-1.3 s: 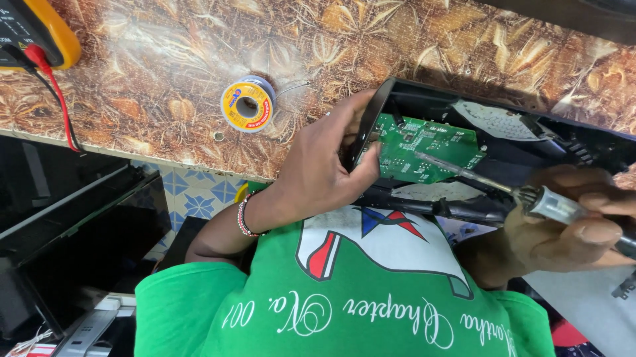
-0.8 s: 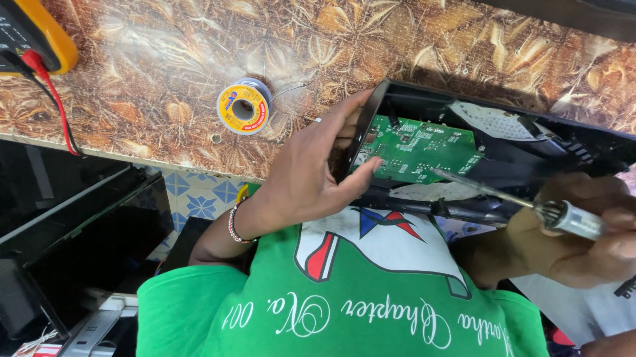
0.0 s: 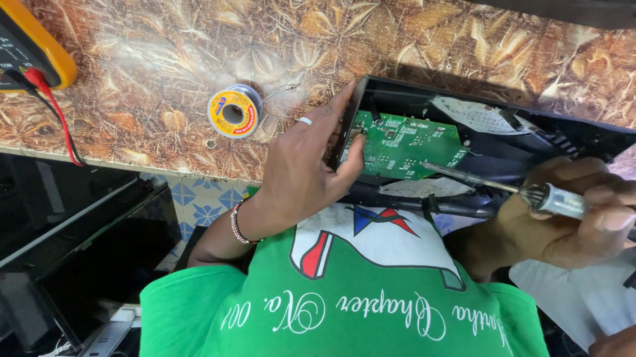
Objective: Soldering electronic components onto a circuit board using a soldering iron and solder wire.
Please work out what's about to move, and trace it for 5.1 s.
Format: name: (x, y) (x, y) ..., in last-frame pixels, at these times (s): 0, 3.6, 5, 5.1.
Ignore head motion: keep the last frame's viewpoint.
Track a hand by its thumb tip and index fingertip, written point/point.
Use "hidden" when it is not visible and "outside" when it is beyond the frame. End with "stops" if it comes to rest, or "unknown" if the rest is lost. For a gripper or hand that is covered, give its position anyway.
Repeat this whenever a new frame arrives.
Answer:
soldering iron: (561, 202) (574, 190) stops
solder wire spool: (235, 111) (216, 98) stops
black plastic panel with green circuit board: (479, 155) (569, 196) stops
left hand: (359, 140)/(349, 84) (248, 110)/(231, 74) (254, 115)/(231, 70) (257, 114)/(230, 69)
right hand: (614, 213)/(593, 204) (603, 182)/(584, 177) stops

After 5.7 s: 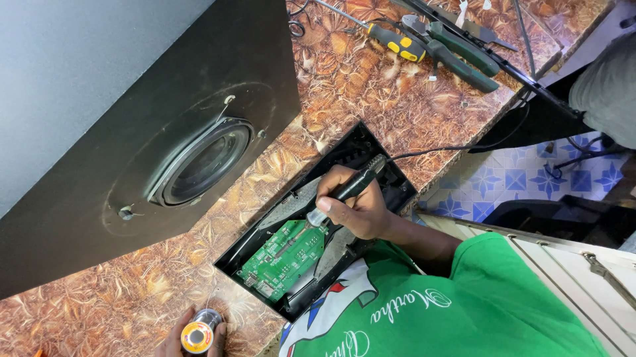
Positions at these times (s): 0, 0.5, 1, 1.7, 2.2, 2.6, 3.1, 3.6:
left hand: (223, 322)/(189, 311) (224, 323)/(191, 310) (224, 321)/(190, 309) (193, 304)/(223, 318) (195, 306)/(218, 316) (193, 307)/(203, 312) (192, 306)/(212, 312) (191, 309)/(220, 313)

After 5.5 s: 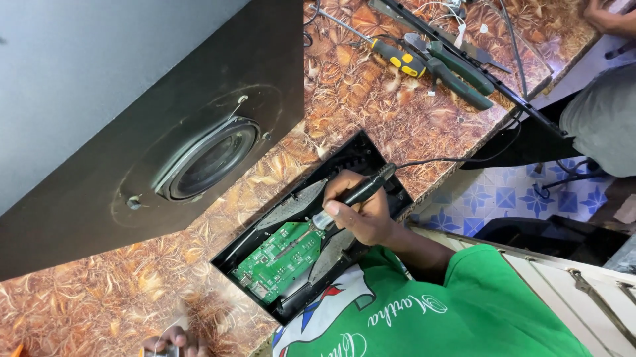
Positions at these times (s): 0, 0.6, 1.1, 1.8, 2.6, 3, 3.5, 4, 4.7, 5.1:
soldering iron: (325, 218) (337, 215) (333, 219) (297, 238) (298, 238) (317, 232) (326, 255) (325, 254) (317, 257) (318, 256)
solder wire spool: (165, 352) (184, 352) (195, 343) (195, 341) (197, 339) (205, 344) (239, 354) (247, 342) (252, 340) (253, 339)
left hand: outside/(162, 347) (204, 334)/(198, 325) (222, 312)/(218, 316) (216, 311)/(213, 313) (218, 311)/(215, 313) (225, 314)/(222, 317) (252, 312)/(246, 322) (256, 301)/(244, 312) (262, 302)/(250, 310) (262, 300)/(250, 311)
right hand: (328, 204)/(326, 205) (340, 203)/(343, 200) (338, 210)/(347, 201) (298, 242)/(306, 219) (299, 241)/(307, 219) (321, 233)/(326, 211) (334, 267)/(332, 247) (330, 266)/(332, 243) (320, 267)/(324, 246) (321, 266)/(325, 245)

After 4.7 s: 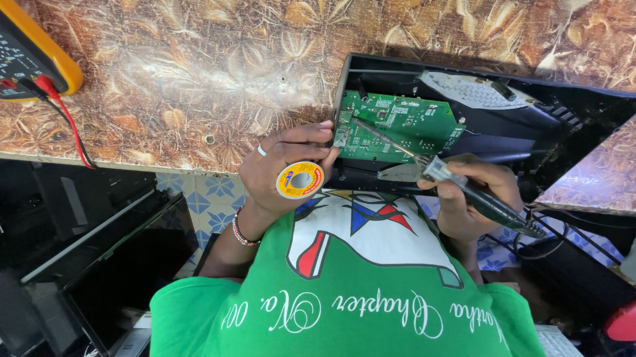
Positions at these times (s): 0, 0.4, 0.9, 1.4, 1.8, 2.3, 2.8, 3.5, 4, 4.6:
soldering iron: (440, 173) (439, 171) (438, 172) (457, 180) (466, 182) (465, 182) (471, 185) (476, 185) (487, 186) (531, 208)
solder wire spool: (300, 180) (301, 179) (293, 178) (266, 178) (259, 164) (276, 166) (281, 162) (264, 151) (246, 147) (237, 158)
left hand: (340, 154)/(325, 152) (339, 151)/(323, 151) (334, 151)/(323, 151) (309, 167)/(302, 162) (299, 145)/(291, 148) (318, 157)/(311, 147) (324, 149)/(313, 140) (291, 143)/(286, 143) (264, 132)/(266, 136) (270, 156)/(258, 155)
right hand: (442, 189)/(452, 168) (442, 187)/(451, 166) (431, 177)/(441, 160) (467, 197)/(471, 175) (473, 196)/(469, 171) (473, 191)/(471, 172) (483, 196)/(475, 175) (486, 195)/(478, 174) (497, 199)/(486, 175) (545, 223)/(534, 199)

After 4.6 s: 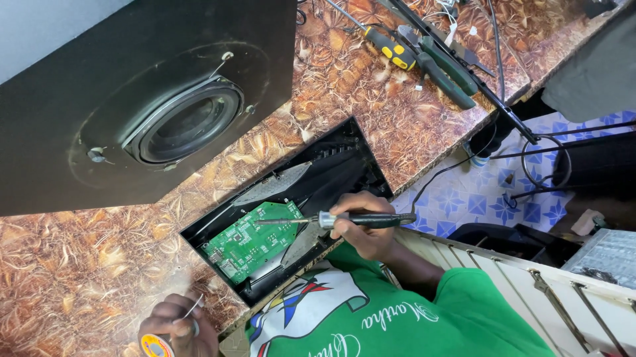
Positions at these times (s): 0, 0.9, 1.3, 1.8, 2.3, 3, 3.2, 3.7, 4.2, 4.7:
soldering iron: (331, 220) (354, 253) (327, 264) (330, 261) (322, 255) (317, 245) (319, 240) (322, 238) (324, 232) (316, 237)
solder wire spool: (161, 345) (235, 308) (243, 305) (244, 304) (231, 308) (209, 324) (204, 323) (210, 316) (211, 314) (213, 312)
left hand: (183, 324)/(181, 329) (278, 289)/(266, 293) (287, 296)/(275, 297) (289, 298)/(277, 294) (274, 307)/(261, 300) (254, 317)/(243, 314) (248, 315)/(237, 314) (253, 308)/(241, 307) (256, 305)/(244, 306) (259, 303)/(245, 304)
right hand: (339, 223)/(334, 212) (323, 296)/(329, 284) (316, 305)/(309, 303) (319, 303)/(313, 298) (314, 295)/(306, 293) (307, 288)/(300, 282) (301, 285)/(302, 277) (295, 288)/(306, 276) (301, 276)/(306, 266) (304, 284)/(299, 274)

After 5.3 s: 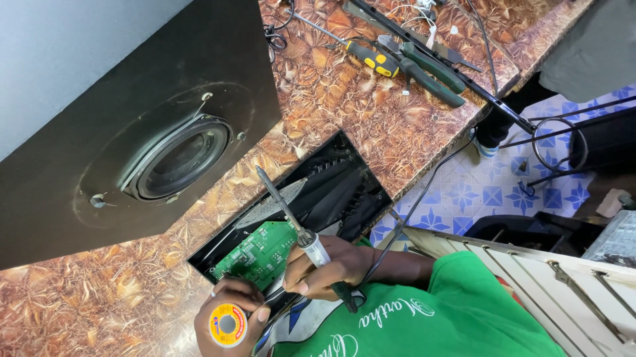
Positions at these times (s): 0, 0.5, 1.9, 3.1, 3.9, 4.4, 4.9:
right hand: (305, 297)/(300, 287) (299, 300)/(299, 287) (301, 294)/(296, 285) (302, 288)/(295, 280) (296, 285)/(291, 280) (292, 289)/(292, 280) (299, 290)/(292, 282)

